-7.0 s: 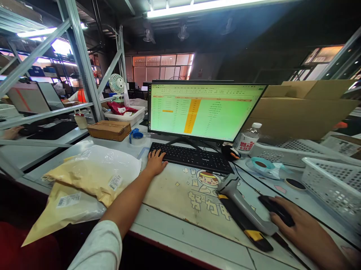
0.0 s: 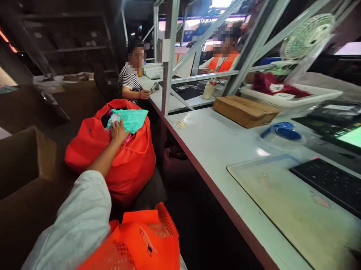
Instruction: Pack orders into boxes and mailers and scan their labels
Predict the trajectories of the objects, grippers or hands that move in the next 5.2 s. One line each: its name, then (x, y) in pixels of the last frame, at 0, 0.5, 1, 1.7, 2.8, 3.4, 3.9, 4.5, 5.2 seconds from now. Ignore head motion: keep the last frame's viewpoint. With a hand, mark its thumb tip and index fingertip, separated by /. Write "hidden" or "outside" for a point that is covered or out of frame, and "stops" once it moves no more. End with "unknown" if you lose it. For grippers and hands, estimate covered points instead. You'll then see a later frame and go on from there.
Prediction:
black and yellow utility knife: hidden outside outside outside outside outside outside (345, 253) outside
mint green poly mailer: (130, 119) (181, 152) (278, 213) (274, 230) (277, 224) (271, 209) (266, 197) (270, 222) (265, 218)

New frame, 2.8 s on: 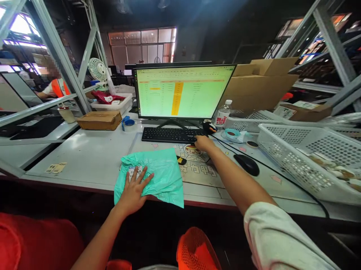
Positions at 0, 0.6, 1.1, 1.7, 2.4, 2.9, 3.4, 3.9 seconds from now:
black and yellow utility knife: (181, 160) (170, 158) (191, 151) (161, 170) (196, 150) (197, 167) stops
mint green poly mailer: (151, 177) (145, 173) (139, 169) (148, 182) (145, 182) (142, 188) (145, 187) (137, 190)
right hand: (191, 144)/(194, 141) (175, 155)/(174, 146) (189, 154)/(187, 148) (163, 173)/(159, 166) (190, 156)/(191, 151) (154, 183)/(151, 173) (152, 180)/(151, 185) (162, 211)/(166, 221)

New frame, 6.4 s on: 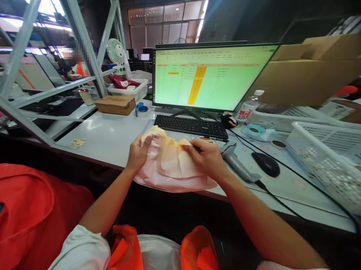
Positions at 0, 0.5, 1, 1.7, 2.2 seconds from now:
gray barcode scanner: (238, 164) (238, 164) (228, 155) (190, 142) (236, 149)
pale yellow garment in translucent bag: (170, 163) (158, 158) (156, 159) stops
left hand: (149, 135)/(147, 143) (167, 139)/(161, 131) (173, 169)/(176, 157) (179, 170)/(178, 161) (166, 186)/(166, 164)
right hand: (190, 142)/(190, 147) (175, 157)/(175, 163) (224, 159)/(234, 155) (191, 150)/(191, 149) (233, 155)/(238, 156)

